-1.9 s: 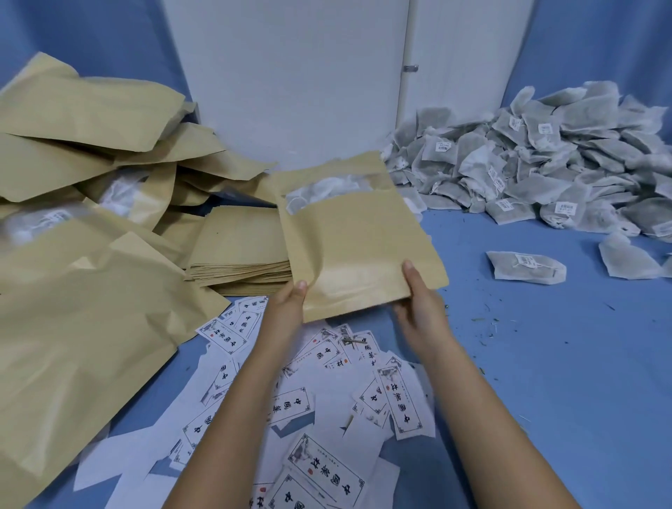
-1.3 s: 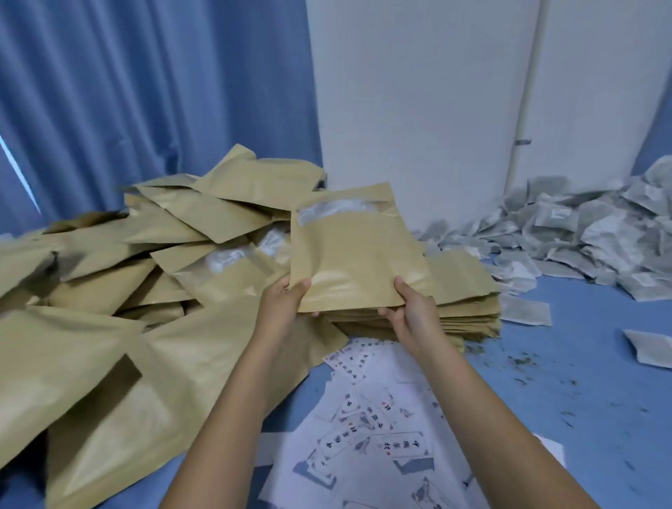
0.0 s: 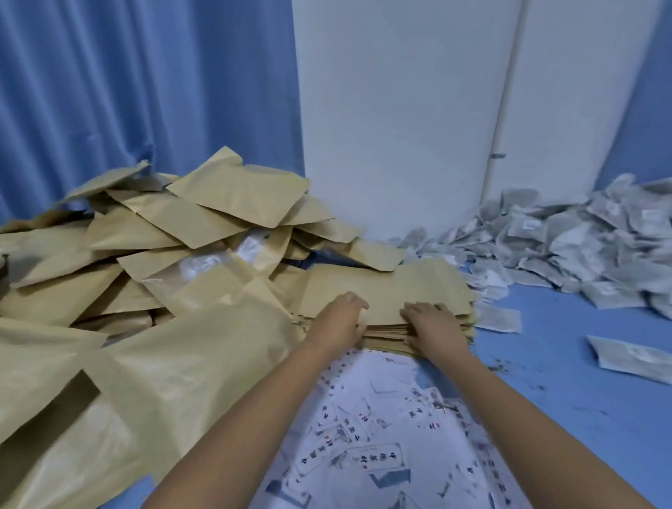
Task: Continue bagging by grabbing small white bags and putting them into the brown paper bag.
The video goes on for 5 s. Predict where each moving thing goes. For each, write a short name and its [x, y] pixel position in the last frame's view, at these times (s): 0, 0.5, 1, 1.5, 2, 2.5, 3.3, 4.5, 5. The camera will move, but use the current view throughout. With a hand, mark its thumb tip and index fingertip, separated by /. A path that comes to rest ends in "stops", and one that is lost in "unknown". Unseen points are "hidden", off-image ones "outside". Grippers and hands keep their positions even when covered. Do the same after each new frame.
brown paper bag: [383, 291] [397, 317] [397, 303] [420, 287] [443, 295] [449, 291] [436, 298] [497, 274] [620, 312]
left hand: [364, 319]/[368, 299] [366, 390]/[404, 353] [420, 354]/[422, 323] [463, 298]/[441, 286] [450, 298]/[456, 318] [486, 325]/[478, 328] [467, 333]/[474, 335] [518, 298]/[526, 291] [598, 330]/[607, 326]
right hand: [408, 333]/[403, 311] [499, 334]/[494, 323] [470, 316]/[469, 315] [466, 300]/[469, 305] [458, 315]/[466, 308] [482, 311]/[480, 320] [472, 331]/[474, 330] [517, 319]/[507, 314] unknown

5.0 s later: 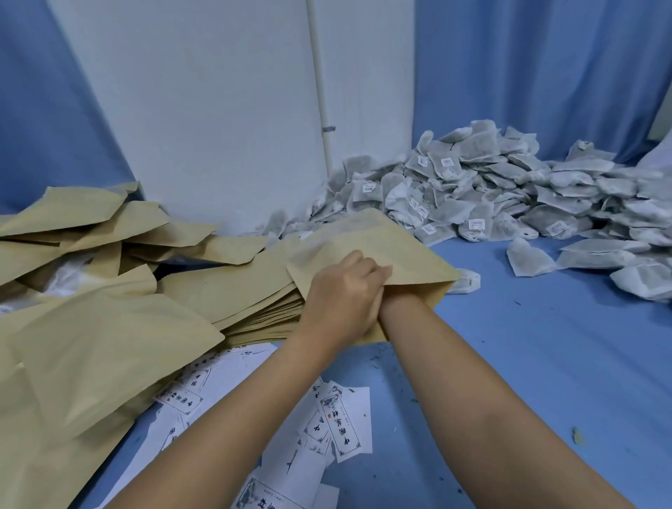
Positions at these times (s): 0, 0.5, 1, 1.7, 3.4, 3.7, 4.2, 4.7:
brown paper bag: [368, 257] [330, 233] [389, 257] [405, 270] [303, 238] [297, 252] [257, 253] [258, 245]
small white sachet: [465, 281] [465, 281] [471, 252] [479, 266] hidden hidden hidden hidden
small white sachet: [529, 258] [529, 258] [529, 258] [495, 263] hidden hidden hidden hidden
small white sachet: [347, 279] [347, 279] [347, 279] [347, 279] [347, 279] [347, 279] [347, 245] [321, 249]
left hand: [370, 274]/[381, 269] [319, 213]/[330, 212] [411, 236]/[429, 234] [440, 264]/[458, 255] [323, 194]/[332, 191] [285, 219]/[292, 220] [270, 213]/[275, 219] [272, 210]/[272, 218]

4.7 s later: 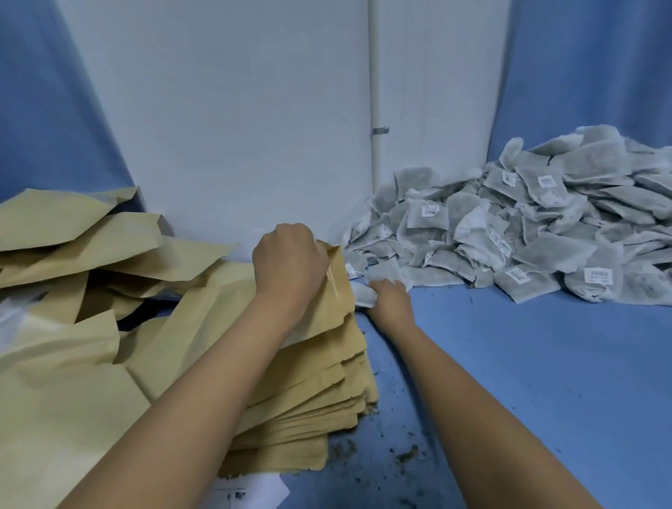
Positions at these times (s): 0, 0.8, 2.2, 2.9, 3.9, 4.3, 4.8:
brown paper bag: [273, 299] [269, 313] [226, 399] [195, 393] [232, 417] [222, 409] [224, 399]
small white sachet: [362, 295] [371, 323] hidden hidden hidden hidden hidden
left hand: [300, 243]/[298, 259] [285, 249]/[287, 268] [207, 309]/[219, 321] [152, 280]/[172, 279] [225, 319]/[241, 302] [214, 457]/[248, 343] [154, 483]/[235, 397]
right hand: [371, 303]/[369, 294] [382, 335]/[369, 309] [229, 419]/[224, 406] outside [272, 375]/[270, 382] [324, 393]/[303, 399] [311, 405]/[321, 395]

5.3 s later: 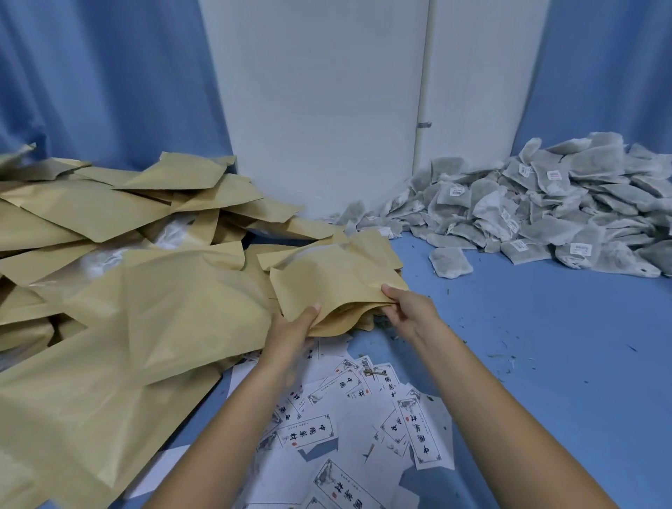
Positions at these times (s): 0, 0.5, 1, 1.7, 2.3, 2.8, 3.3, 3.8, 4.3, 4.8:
brown paper bag: [328, 281] [338, 286] [341, 285] [342, 283] [342, 275] [341, 283] [341, 288] [339, 281] [348, 287] [342, 288]
left hand: [318, 304]/[312, 306] [335, 344]/[326, 330] [336, 344]/[329, 328] [344, 344]/[339, 329] [344, 342]/[340, 329] [328, 326]/[337, 321] [327, 327]/[339, 323] [322, 325]/[341, 326] [324, 324]/[345, 333] [318, 321]/[330, 330]
right hand: [379, 290]/[385, 289] [397, 307]/[400, 311] [385, 313]/[387, 321] [374, 320]/[381, 333] [362, 326]/[367, 340] [358, 327]/[376, 346] [357, 328]/[369, 344] [340, 340]/[349, 357] [327, 348]/[350, 365] [373, 320]/[373, 323]

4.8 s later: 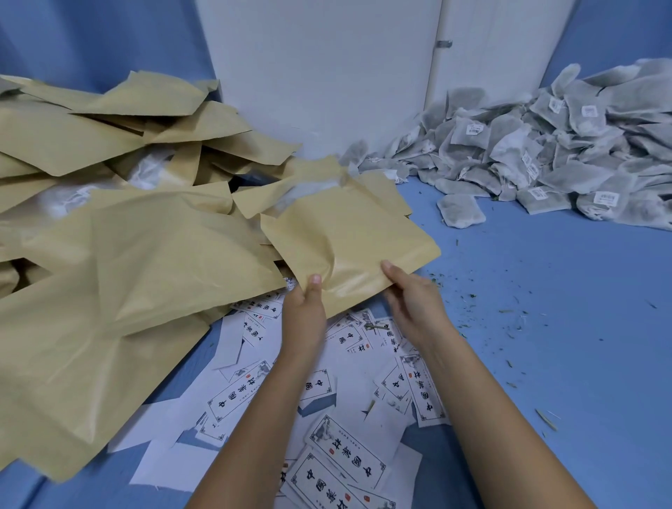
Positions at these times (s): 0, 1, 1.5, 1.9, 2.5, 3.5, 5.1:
brown paper bag: [341, 236] [337, 199] [143, 83] [72, 75] stops
brown paper bag: hidden hidden [326, 197] [326, 197] [316, 212] [325, 241] [328, 243]
left hand: [316, 272]/[329, 282] [280, 207]/[287, 192] outside/[17, 74] [159, 138]/[166, 155] [343, 254]/[344, 239] [397, 233]/[396, 228] [388, 223]/[389, 239]
right hand: [377, 271]/[377, 274] [392, 240]/[389, 217] [184, 97]/[188, 94] [155, 168]/[141, 165] [363, 236]/[371, 241] [398, 251]/[393, 234] [433, 228]/[428, 218]

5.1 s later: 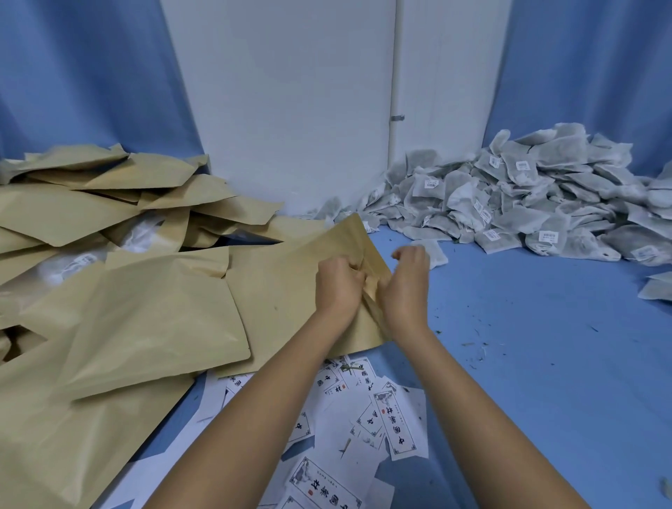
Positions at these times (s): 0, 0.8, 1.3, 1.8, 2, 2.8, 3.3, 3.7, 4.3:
brown paper bag: [299, 294] [377, 259] [390, 215] [352, 179] [357, 190] [343, 179] [347, 180] [351, 192] [313, 233]
bunch of small white sachets: [462, 205] [462, 205] [462, 205] [462, 205] [447, 209] [434, 236] [402, 243] [437, 283] [444, 310]
left hand: [354, 272]/[355, 286] [402, 247]/[405, 248] [367, 182]/[371, 183] [355, 181]/[361, 173] [359, 186]/[365, 184] [343, 174]/[348, 169] [335, 181]/[343, 177] [342, 195]/[352, 187] [323, 230]/[337, 220]

